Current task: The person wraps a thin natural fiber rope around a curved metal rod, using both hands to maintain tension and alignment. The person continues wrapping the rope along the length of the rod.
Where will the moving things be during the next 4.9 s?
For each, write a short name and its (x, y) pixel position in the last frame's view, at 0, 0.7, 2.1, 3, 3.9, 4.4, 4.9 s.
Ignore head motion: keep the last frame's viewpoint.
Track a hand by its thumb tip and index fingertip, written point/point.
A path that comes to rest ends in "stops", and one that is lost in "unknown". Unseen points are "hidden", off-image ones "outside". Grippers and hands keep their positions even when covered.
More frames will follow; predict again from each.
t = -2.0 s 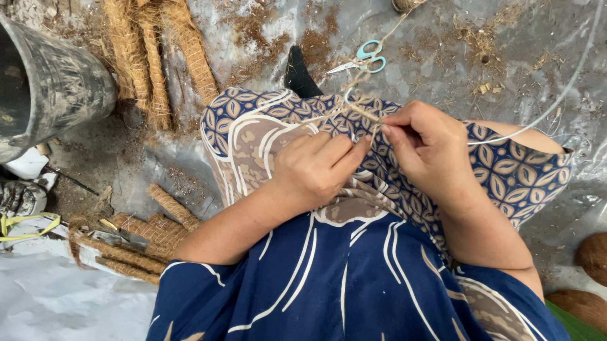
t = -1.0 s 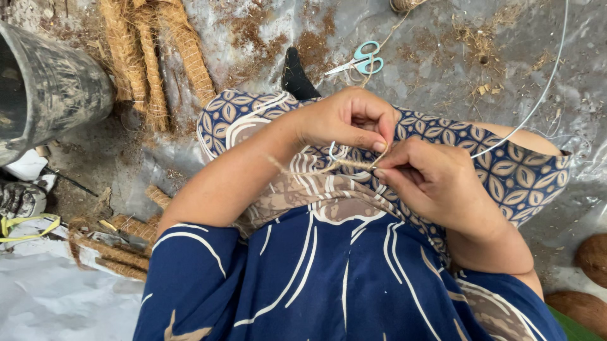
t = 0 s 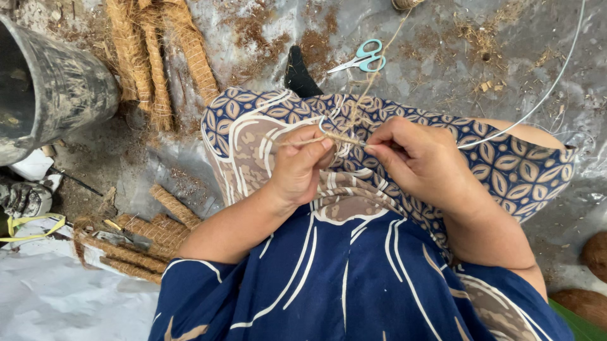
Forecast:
curved metal rod: (488, 139) (494, 155) (494, 148) (497, 152) stops
thin natural fiber rope: (347, 138) (353, 83) (358, 154) (345, 103) (351, 120) (368, 81) (369, 147)
left hand: (329, 141)/(327, 152) (371, 132)/(361, 133) (369, 144)/(367, 143) (390, 173)/(387, 169) (322, 144)/(315, 143) (377, 151)/(369, 145) (374, 117)/(361, 109)
right hand: (370, 150)/(377, 143) (377, 145)/(387, 145) (375, 161)/(380, 159) (393, 154)/(390, 147) (378, 136)/(388, 139) (391, 158)/(402, 161) (379, 158)/(391, 154)

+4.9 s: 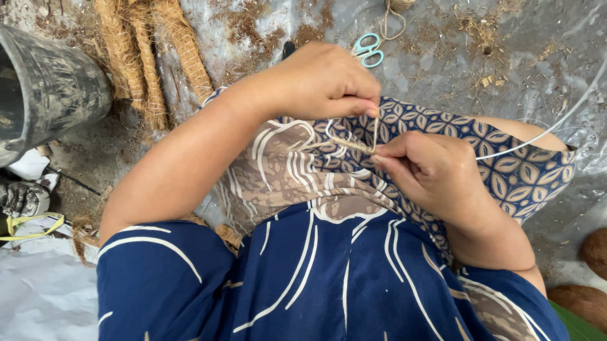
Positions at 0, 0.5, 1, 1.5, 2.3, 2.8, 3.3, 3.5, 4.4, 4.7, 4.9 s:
curved metal rod: (501, 153) (510, 144) (492, 134) (499, 132) (489, 142) (487, 149) (498, 142) (492, 144) stops
thin natural fiber rope: (366, 146) (357, 147) (349, 157) (355, 142) (345, 136) (347, 162) (351, 144) (344, 151) (348, 158) (350, 153) (349, 148)
left hand: (372, 116)/(358, 107) (344, 154)/(325, 159) (321, 157)/(316, 171) (342, 153)/(350, 156) (363, 188)/(352, 187) (352, 139)/(348, 129) (347, 168)/(345, 168) (347, 186)/(337, 182) (354, 144)/(343, 135) (371, 139)/(356, 129) (376, 135)/(362, 125)
right hand: (377, 157)/(389, 153) (389, 156)/(399, 147) (379, 164)/(384, 153) (381, 150)/(383, 144) (372, 146)/(372, 139) (368, 169)/(367, 166) (378, 153)/(388, 149) (368, 157)/(379, 156) (362, 164)/(372, 160) (365, 159)/(370, 153) (366, 155)/(371, 153)

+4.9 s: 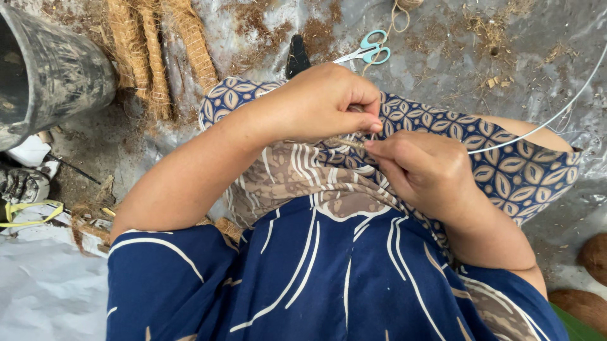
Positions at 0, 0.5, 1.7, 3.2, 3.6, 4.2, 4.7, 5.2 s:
curved metal rod: (497, 147) (498, 152) (501, 149) (524, 145) (519, 142) (504, 144) (499, 145) (504, 141)
thin natural fiber rope: (353, 144) (352, 128) (356, 143) (372, 136) (371, 128) (361, 124) (353, 126) (351, 122)
left hand: (381, 132)/(367, 122) (351, 164)/(356, 148) (359, 100)/(366, 88) (359, 88)/(367, 87) (382, 141)/(397, 123) (372, 137)/(370, 144) (370, 159)/(359, 159) (365, 153)/(367, 143)
right hand: (370, 151)/(376, 150) (377, 140)/(383, 144) (382, 156)/(377, 156) (400, 148)/(406, 145) (400, 138)/(402, 131) (391, 141)/(397, 127) (382, 140)/(394, 126) (382, 135)/(394, 129)

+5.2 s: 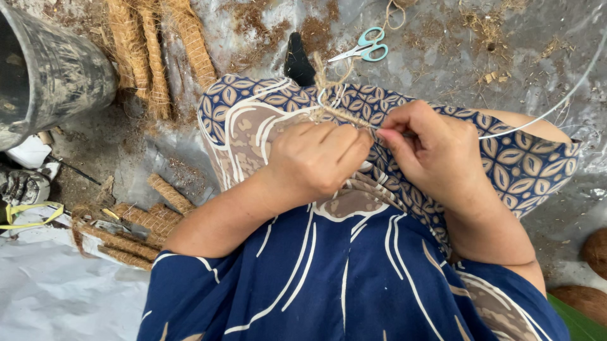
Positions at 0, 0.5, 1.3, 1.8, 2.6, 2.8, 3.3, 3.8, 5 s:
curved metal rod: (503, 134) (503, 146) (507, 140) (505, 146) (499, 144) (500, 143) (515, 132) (514, 131) (488, 142)
thin natural fiber rope: (349, 117) (362, 143) (356, 128) (340, 79) (349, 132) (353, 129) (365, 111) (373, 118) (335, 86)
left hand: (364, 147)/(365, 137) (367, 140)/(367, 130) (376, 151)/(383, 157) (383, 141)/(371, 138) (353, 124)/(351, 124) (361, 121)/(357, 120) (372, 110)/(375, 109) (381, 124)/(382, 125) (357, 144)/(351, 143)
right hand: (381, 130)/(393, 124) (378, 152)/(390, 153) (389, 138)/(399, 136) (396, 139)/(408, 145) (375, 147)/(388, 145) (378, 141)/(385, 137) (392, 124)/(399, 121) (396, 126)/(409, 120) (375, 135)/(382, 134)

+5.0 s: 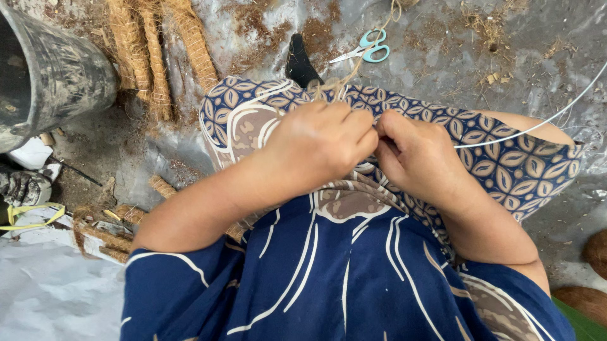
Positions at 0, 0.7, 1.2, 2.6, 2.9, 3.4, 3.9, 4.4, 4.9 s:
curved metal rod: (489, 143) (498, 151) (502, 150) (516, 141) (501, 146) (499, 156) (499, 153) (517, 143) (522, 138)
thin natural fiber rope: (336, 87) (328, 78) (358, 155) (358, 147) (352, 134) (357, 142) (346, 138) (350, 121) (339, 114)
left hand: (358, 146)/(352, 144) (340, 135)/(333, 133) (375, 146)/(377, 135) (362, 155)/(366, 154) (360, 176)/(367, 170) (367, 113)/(356, 109) (362, 125)/(345, 111) (313, 100)/(313, 98) (287, 126)/(302, 118)
right hand: (376, 136)/(382, 135) (383, 143)/(385, 142) (385, 162)/(389, 162) (400, 155)/(401, 153) (385, 147)/(388, 144) (381, 154)/(385, 154) (382, 154)/(377, 142) (402, 142)/(390, 136) (408, 132)/(398, 128)

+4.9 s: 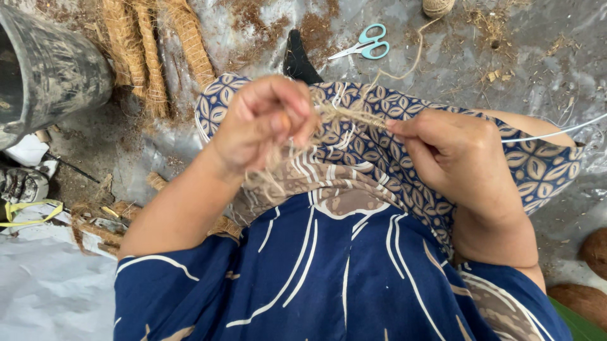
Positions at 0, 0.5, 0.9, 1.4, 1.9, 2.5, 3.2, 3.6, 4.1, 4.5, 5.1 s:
curved metal rod: (522, 139) (527, 140) (540, 138) (524, 138) (520, 136) (497, 136) (492, 144) (494, 142) (492, 155) (498, 147) (501, 149)
thin natural fiber rope: (338, 114) (343, 88) (378, 108) (374, 105) (371, 115) (347, 140) (345, 109) (345, 111) (342, 130) (346, 136) (360, 136)
left hand: (284, 127)/(299, 118) (282, 43)/(285, 35) (377, 89)/(375, 74) (390, 126)/(399, 119) (377, 147)/(385, 141) (350, 155)/(356, 169) (361, 137)/(358, 127) (362, 142)/(365, 133) (333, 111)/(331, 110) (361, 141)/(355, 150) (373, 116)/(369, 109)
right hand: (407, 132)/(397, 127) (413, 132)/(401, 123) (422, 128)/(419, 123) (407, 124)/(407, 113) (405, 131)/(409, 121) (385, 153)/(380, 145) (378, 124)/(373, 117) (375, 122)/(375, 119) (366, 146)/(372, 144) (377, 149)/(383, 142) (380, 143)/(388, 142)

